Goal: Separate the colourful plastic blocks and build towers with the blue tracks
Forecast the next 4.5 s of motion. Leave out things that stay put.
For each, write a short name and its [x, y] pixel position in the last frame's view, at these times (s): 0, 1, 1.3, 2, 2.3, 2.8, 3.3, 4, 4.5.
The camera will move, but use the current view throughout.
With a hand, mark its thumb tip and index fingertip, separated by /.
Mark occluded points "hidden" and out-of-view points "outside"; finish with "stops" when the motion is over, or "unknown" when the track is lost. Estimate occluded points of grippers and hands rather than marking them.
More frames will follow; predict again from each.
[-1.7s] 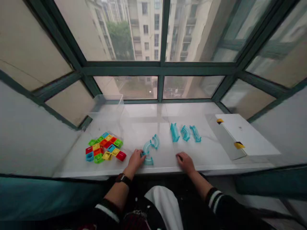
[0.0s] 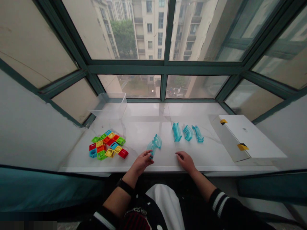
curved translucent blue track: [151, 153] [158, 151] [161, 151] [191, 138] [195, 132] [189, 132] [188, 133] stops
left hand: [152, 153]/[151, 151] [154, 153]/[155, 150] [156, 152]/[157, 151] [188, 150]/[192, 142] [196, 150]/[197, 138] [193, 146]/[192, 135] [186, 153]/[188, 149] [172, 158]/[174, 157] [172, 158]/[174, 158]
right hand: [177, 155]/[175, 155] [168, 154]/[167, 152] [171, 155]/[167, 155] [198, 145]/[195, 146] [201, 141]/[198, 141] [195, 136]/[192, 136] [193, 137]/[191, 136] stops

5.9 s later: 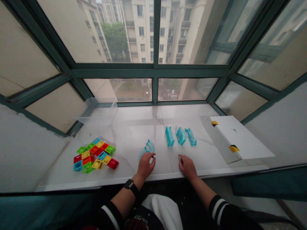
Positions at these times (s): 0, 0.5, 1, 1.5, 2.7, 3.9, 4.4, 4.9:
curved translucent blue track: [151, 146] [151, 146] [151, 146] [153, 153] [165, 158] [183, 135] stops
curved translucent blue track: [142, 153] [142, 155] [144, 157] stops
left hand: [154, 159]/[156, 155] [142, 161]/[141, 156] [142, 165]/[142, 157] [143, 166]/[143, 157] [140, 162]/[139, 155] [185, 148]/[184, 138] stops
right hand: [180, 161]/[178, 156] [181, 161]/[178, 155] [179, 161]/[178, 156] [157, 168]/[153, 159] [171, 167]/[169, 165] [188, 140]/[185, 138] stops

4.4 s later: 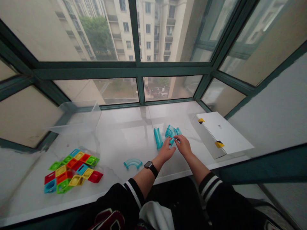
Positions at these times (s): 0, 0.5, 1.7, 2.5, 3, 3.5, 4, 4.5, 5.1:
curved translucent blue track: [133, 163] [133, 163] [133, 163] [138, 165] [140, 163] [153, 160] [170, 140] [171, 135] [171, 135]
left hand: [175, 148]/[173, 138] [174, 148]/[172, 139] [126, 173]/[126, 171] [130, 176]/[133, 165] [130, 175]/[133, 166] [152, 172]/[154, 169] [167, 159]/[170, 148] [171, 145]/[172, 136] [173, 145]/[171, 136]
right hand: [175, 139]/[173, 138] [175, 140]/[173, 139] [160, 165]/[157, 162] [148, 170]/[144, 167] [150, 170]/[146, 169] [161, 168]/[158, 167] [175, 149]/[172, 147] [176, 138]/[173, 137] [175, 139]/[172, 137]

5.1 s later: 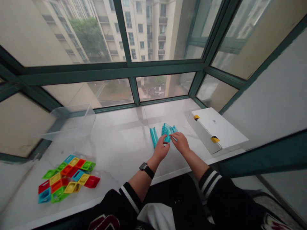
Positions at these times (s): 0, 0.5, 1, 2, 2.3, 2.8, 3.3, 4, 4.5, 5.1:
cluster of colourful plastic blocks: [66, 178] [66, 178] [66, 178] [69, 175] [75, 175] [96, 171] [121, 168] stops
red plastic block: [92, 182] [92, 182] [92, 182] [98, 179] [103, 178] [122, 176] [146, 172] [150, 165] [152, 164] [152, 163]
yellow plastic block: [84, 179] [84, 179] [84, 179] [90, 176] [95, 175] [116, 172] [140, 169] [145, 163] stops
left hand: [169, 144]/[168, 135] [169, 144]/[167, 135] [140, 168]/[140, 172] [75, 178]/[68, 173] [82, 176]/[74, 171] [103, 172]/[96, 168] [123, 173]/[120, 165] [137, 166]/[131, 156] stops
right hand: [171, 137]/[169, 136] [171, 138]/[169, 135] [178, 156]/[176, 151] [175, 159]/[174, 156] [176, 159]/[175, 156] [176, 159]/[175, 156] [175, 158]/[174, 156] [175, 158]/[174, 156] [149, 169]/[147, 160] [150, 165]/[147, 159]

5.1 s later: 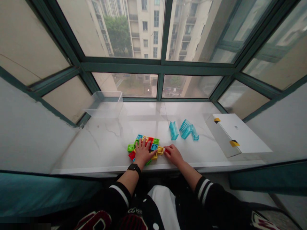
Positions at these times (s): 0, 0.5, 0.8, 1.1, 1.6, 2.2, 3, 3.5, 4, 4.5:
red plastic block: [167, 151] [170, 147] [168, 148] [166, 150] [169, 150] [187, 145] stops
yellow plastic block: [160, 150] [160, 150] [160, 150] [160, 150] [160, 150] [160, 150] [160, 150] [162, 151] [164, 152] [168, 149]
left hand: [156, 150]/[150, 141] [157, 150]/[151, 142] [161, 151]/[160, 145] [165, 149]/[164, 147] [165, 148]/[165, 148] [153, 149]/[154, 146] [148, 153]/[149, 149] [157, 161]/[159, 152] [156, 159]/[158, 152] [155, 159]/[158, 152]
right hand: [165, 152]/[163, 147] [169, 150]/[170, 143] [168, 153]/[169, 145] [166, 154]/[167, 145] [166, 156]/[167, 144] [185, 147]/[188, 140] [189, 144]/[192, 139] [163, 156]/[162, 146] [165, 156]/[164, 150] [170, 148]/[169, 148]

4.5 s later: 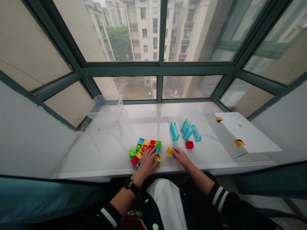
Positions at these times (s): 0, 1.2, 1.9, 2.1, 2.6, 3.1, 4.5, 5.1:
yellow plastic block: [170, 151] [165, 153] [179, 148] [179, 146] stops
green plastic block: [151, 163] [151, 163] [151, 163] [151, 163] [151, 163] [151, 163] [157, 158] [157, 153]
left hand: [156, 162]/[160, 154] [159, 152]/[163, 151] [152, 152]/[154, 149] [150, 152]/[152, 150] [148, 152]/[150, 150] [148, 154]/[150, 151] [153, 163]/[156, 154] [156, 160]/[154, 149]
right hand: [172, 150]/[170, 149] [165, 157]/[164, 147] [182, 151]/[179, 144] [182, 149]/[179, 143] [180, 148]/[177, 142] [180, 148]/[177, 141] [158, 162]/[158, 156] [160, 154]/[159, 151]

